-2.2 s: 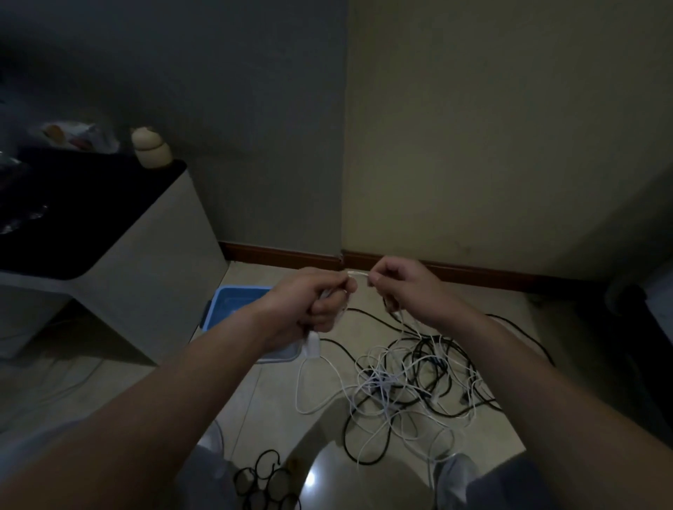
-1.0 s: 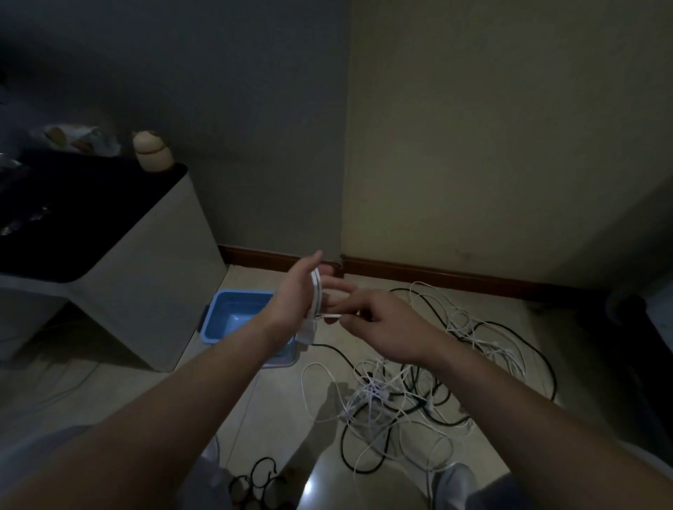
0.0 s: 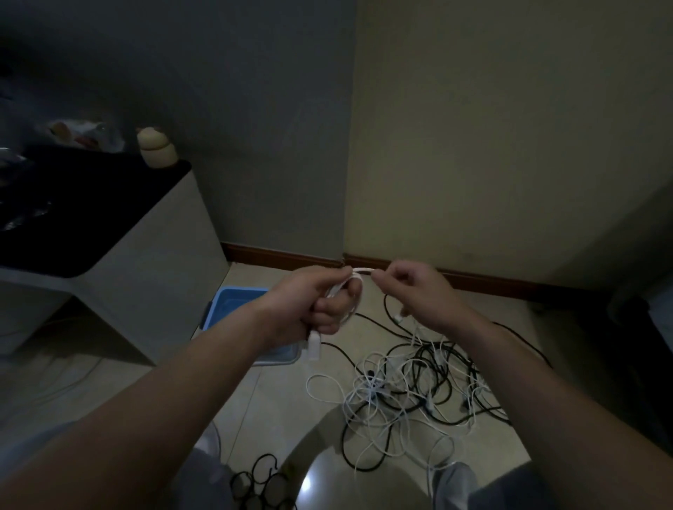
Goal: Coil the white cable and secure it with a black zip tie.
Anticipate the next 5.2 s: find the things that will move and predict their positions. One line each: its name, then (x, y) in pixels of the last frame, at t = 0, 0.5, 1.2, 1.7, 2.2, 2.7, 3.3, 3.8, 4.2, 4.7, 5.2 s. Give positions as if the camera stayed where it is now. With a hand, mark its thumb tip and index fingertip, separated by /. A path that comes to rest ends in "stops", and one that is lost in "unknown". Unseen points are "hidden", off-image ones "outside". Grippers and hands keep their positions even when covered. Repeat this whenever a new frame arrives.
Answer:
white cable: (345, 294) (314, 279) (332, 308) (343, 304) (337, 287) (310, 280) (342, 303) (342, 302) (348, 301) (330, 273) (299, 267)
left hand: (353, 269)/(356, 293) (305, 237)/(320, 249) (340, 262)/(376, 309) (349, 273)/(376, 310) (337, 260)/(347, 273) (293, 231)/(322, 244) (352, 255)/(364, 288) (348, 318)/(343, 324) (364, 288)/(365, 316) (319, 238)/(327, 255) (274, 222)/(311, 230)
right hand: (372, 273)/(384, 294) (364, 319)/(361, 313) (347, 315)/(336, 302) (357, 285)/(382, 288) (370, 296)/(374, 299) (346, 320)/(325, 298) (354, 313)/(342, 296) (364, 305)/(351, 309) (374, 284)/(371, 283) (365, 292)/(365, 302) (351, 314)/(346, 321)

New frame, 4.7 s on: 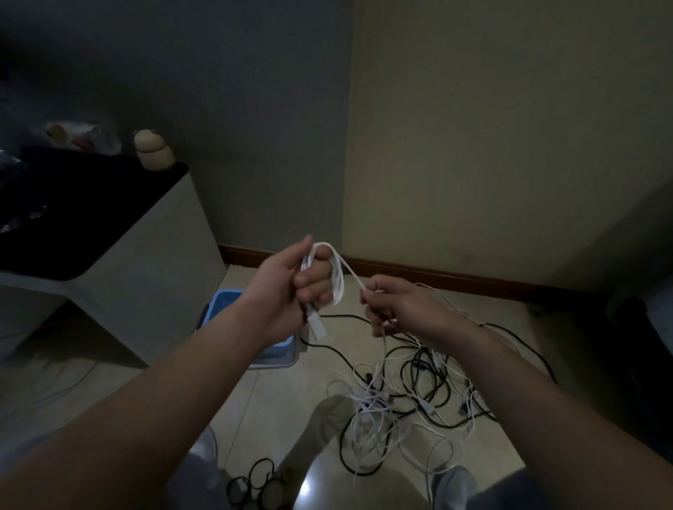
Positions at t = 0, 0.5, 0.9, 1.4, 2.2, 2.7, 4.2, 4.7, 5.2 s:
white cable: (326, 276) (296, 270) (323, 293) (335, 309) (329, 273) (305, 271) (345, 301) (350, 293) (313, 259)
left hand: (315, 240)/(323, 257) (270, 225)/(307, 232) (325, 251)/(354, 283) (350, 266)/(358, 318) (319, 245)/(323, 259) (282, 226)/(316, 236) (358, 273)/(365, 310) (354, 266)/(353, 292) (292, 222)/(303, 236)
right hand: (362, 295)/(362, 304) (348, 317)/(342, 324) (342, 311)/(324, 307) (343, 301)/(381, 291) (370, 274)/(388, 304) (354, 320)/(332, 298) (359, 284)/(365, 276) (369, 268)/(380, 294) (365, 302)/(363, 321)

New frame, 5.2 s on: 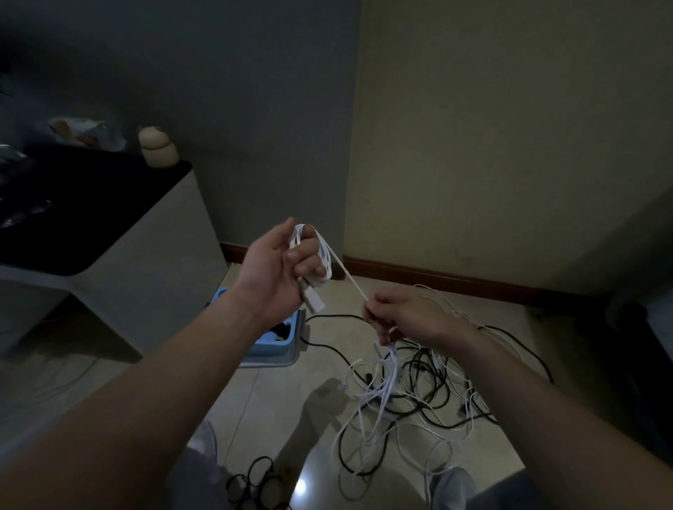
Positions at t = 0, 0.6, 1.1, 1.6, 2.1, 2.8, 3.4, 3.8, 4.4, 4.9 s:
white cable: (318, 259) (327, 289) (352, 310) (334, 307) (327, 275) (338, 286) (304, 274) (315, 284) (331, 297) (336, 309)
left hand: (298, 222)/(309, 235) (325, 242)/(347, 264) (362, 259)/(359, 304) (355, 320)/(326, 327) (330, 249)/(321, 282) (338, 254)/(334, 277) (291, 223)/(307, 244) (307, 236)/(326, 263) (339, 258)/(350, 285) (355, 272)/(352, 324)
right hand: (368, 302)/(366, 321) (343, 330)/(335, 342) (353, 317)/(346, 326) (382, 321)/(367, 308) (415, 330)/(400, 326) (364, 271)/(377, 296) (331, 330)/(311, 306) (334, 321)/(335, 328) (336, 315)/(329, 326) (342, 314)/(395, 309)

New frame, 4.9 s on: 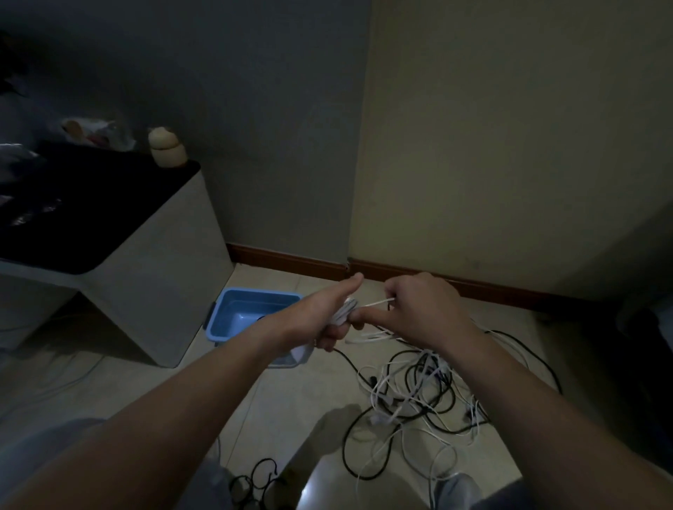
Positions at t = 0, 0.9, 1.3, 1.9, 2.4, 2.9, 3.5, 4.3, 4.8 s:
white cable: (344, 311) (348, 297) (310, 286) (302, 282) (360, 296) (344, 273) (321, 277) (349, 302) (327, 279)
left hand: (364, 275)/(360, 327) (354, 264)/(344, 299) (307, 249)/(311, 276) (290, 247)/(299, 268) (357, 256)/(355, 283) (331, 233)/(334, 259) (311, 234)/(326, 242) (355, 287)/(336, 304) (350, 285)/(323, 301)
right hand: (351, 316)/(403, 312) (398, 320)/(396, 316) (400, 315)/(389, 310) (430, 328)/(436, 333) (368, 317)/(353, 298) (377, 285)/(371, 306) (348, 331)/(325, 307) (376, 344)/(356, 327) (372, 338)/(369, 333)

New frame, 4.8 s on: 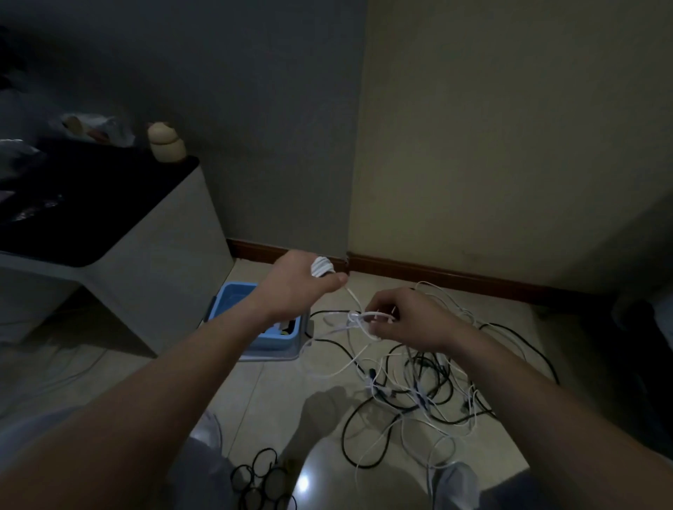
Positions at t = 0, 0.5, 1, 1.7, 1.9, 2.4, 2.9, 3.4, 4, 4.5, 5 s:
white cable: (324, 269) (298, 256) (296, 260) (295, 263) (293, 263) (292, 256) (340, 270) (326, 265) (302, 264) (275, 252) (328, 264)
left hand: (346, 275)/(320, 290) (316, 252)/(300, 272) (311, 257)/(294, 277) (310, 262)/(295, 279) (306, 260)/(292, 277) (304, 252)/(295, 269) (362, 254)/(346, 273) (343, 247)/(335, 268) (315, 246)/(312, 268) (290, 237)/(287, 258) (347, 248)/(333, 269)
right hand: (368, 327)/(366, 322) (372, 325)/(394, 313) (388, 274)/(390, 296) (423, 267)/(419, 284) (426, 272)/(427, 291) (440, 266)/(445, 286) (380, 291)/(366, 283) (362, 320)/(360, 297) (379, 284)/(369, 274) (393, 326)/(395, 334) (378, 305)/(401, 299)

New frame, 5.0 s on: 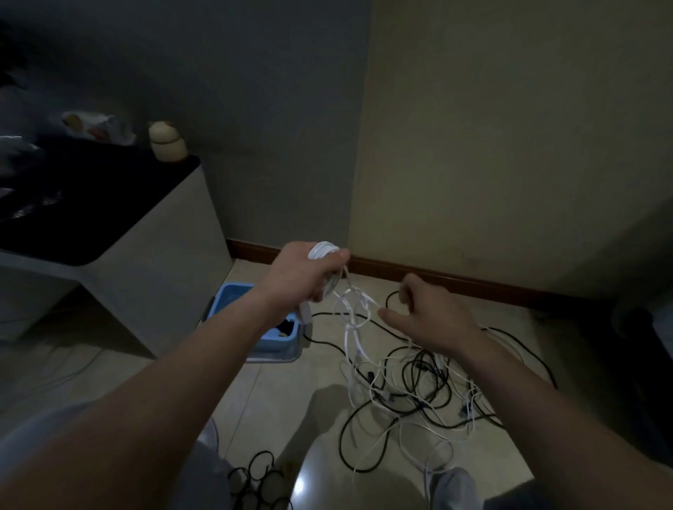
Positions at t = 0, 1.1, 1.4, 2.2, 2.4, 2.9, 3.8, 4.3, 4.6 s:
white cable: (329, 267) (343, 305) (345, 310) (324, 353) (347, 322) (342, 291) (300, 260) (339, 286) (349, 302)
left hand: (349, 251)/(334, 272) (354, 283)/(341, 314) (353, 287)/(350, 322) (348, 331)/(336, 351) (364, 289)/(354, 315) (348, 252)/(343, 278) (292, 225)/(306, 230) (344, 270)/(348, 297) (361, 269)/(371, 318)
right hand: (379, 309)/(402, 303) (383, 279)/(379, 280) (377, 278)/(371, 279) (418, 266)/(426, 251) (385, 285)/(386, 280) (372, 265)/(371, 280) (340, 313)/(324, 288) (354, 301)/(334, 296) (358, 281)/(383, 274)

